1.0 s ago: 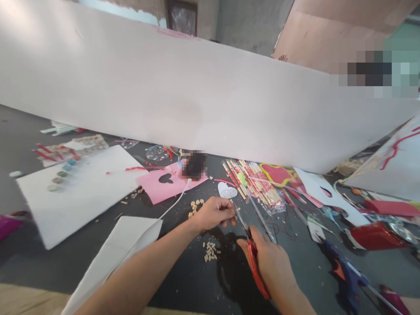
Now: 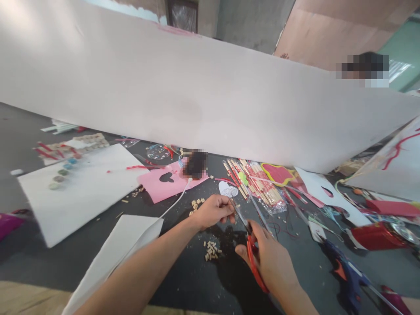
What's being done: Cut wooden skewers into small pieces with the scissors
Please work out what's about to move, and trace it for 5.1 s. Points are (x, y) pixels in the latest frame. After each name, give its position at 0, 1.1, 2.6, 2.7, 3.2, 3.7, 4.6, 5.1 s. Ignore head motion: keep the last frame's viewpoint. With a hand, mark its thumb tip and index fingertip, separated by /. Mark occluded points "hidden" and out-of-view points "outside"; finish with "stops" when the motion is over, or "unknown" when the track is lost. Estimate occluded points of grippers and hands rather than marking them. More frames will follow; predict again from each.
scissors with red and yellow handles: (251, 235) (252, 236) (251, 239) (251, 236) (264, 234) stops
short wooden skewer piece: (236, 207) (237, 209) (238, 210) (237, 208) (227, 192) (241, 219) (241, 227) (241, 220)
left hand: (238, 207)/(235, 214) (239, 207)/(235, 216) (240, 210)/(236, 217) (240, 208)/(236, 216) (229, 192)/(229, 200) (241, 218)/(239, 225) (243, 226)/(239, 233) (244, 217)/(238, 225)
right hand: (242, 243)/(246, 221) (244, 242)/(248, 221) (243, 238)/(247, 227) (242, 240)/(246, 223) (264, 237)/(268, 217) (249, 221)/(249, 233) (244, 225)/(242, 238) (248, 219)/(244, 232)

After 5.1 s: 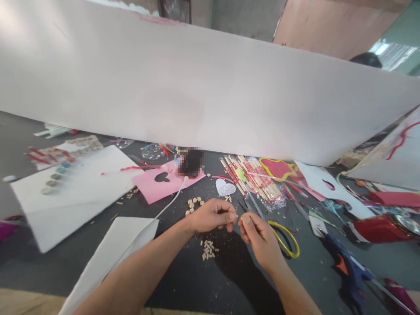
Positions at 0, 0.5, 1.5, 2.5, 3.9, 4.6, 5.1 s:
short wooden skewer piece: (237, 218) (224, 193) (222, 188) (223, 191) (233, 205) stops
left hand: (240, 215)/(234, 223) (224, 190)/(223, 198) (220, 185)/(223, 190) (224, 192)/(225, 194) (235, 204)/(232, 212) (236, 204)/(235, 212) (234, 209)/(236, 214)
right hand: (245, 217)/(242, 230) (221, 240)/(216, 243) (209, 257)/(206, 253) (224, 240)/(218, 242) (238, 207)/(234, 205) (239, 205)/(236, 205) (238, 205)/(237, 208)

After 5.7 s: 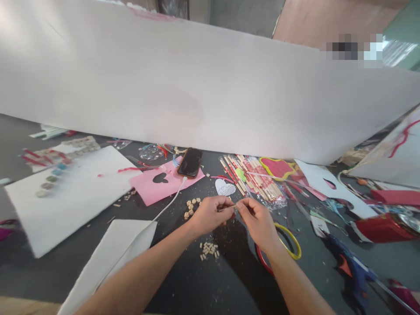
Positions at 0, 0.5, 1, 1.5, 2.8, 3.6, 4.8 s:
scissors with red and yellow handles: (269, 234) (269, 234) (269, 234) (269, 234) (276, 233) (249, 229) (250, 233)
short wooden skewer piece: (235, 207) (234, 206) (235, 206) (234, 202) (230, 195) (229, 199) (231, 204)
left hand: (234, 208)/(237, 212) (234, 207)/(235, 212) (234, 208)/(235, 215) (232, 205)/(232, 212) (230, 196)/(231, 201) (231, 200)/(231, 207) (233, 205)/(232, 210)
right hand: (238, 204)/(237, 208) (238, 203)/(237, 208) (238, 202)/(237, 209) (239, 200)/(238, 207) (274, 237)/(283, 217) (242, 241)/(248, 212) (244, 236)/(247, 215)

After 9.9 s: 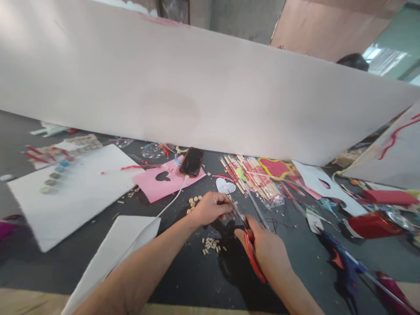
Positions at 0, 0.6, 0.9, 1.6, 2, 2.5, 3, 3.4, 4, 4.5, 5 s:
scissors with red and yellow handles: (247, 230) (247, 233) (249, 232) (248, 234) (252, 229) (255, 231) (261, 228) (262, 224) stops
short wooden skewer piece: (234, 204) (233, 208) (235, 206) (234, 209) (234, 204) (219, 187) (235, 208) (235, 221) (239, 216) (228, 194) (228, 193)
left hand: (235, 206)/(233, 210) (235, 210)/(233, 214) (236, 207)/(234, 212) (236, 210)/(233, 216) (236, 204)/(233, 210) (223, 186)/(221, 194) (236, 209)/(234, 215) (239, 222)/(234, 227) (241, 215)/(236, 222) (230, 193)/(230, 199) (229, 195)/(230, 198)
right hand: (240, 229)/(244, 217) (240, 233)/(244, 217) (241, 230)/(245, 218) (240, 233)/(244, 222) (246, 233)/(249, 213) (253, 242)/(253, 219) (256, 219)/(255, 224) (238, 219)/(242, 236) (244, 213)/(242, 229) (226, 236)/(220, 239) (231, 235)/(224, 236)

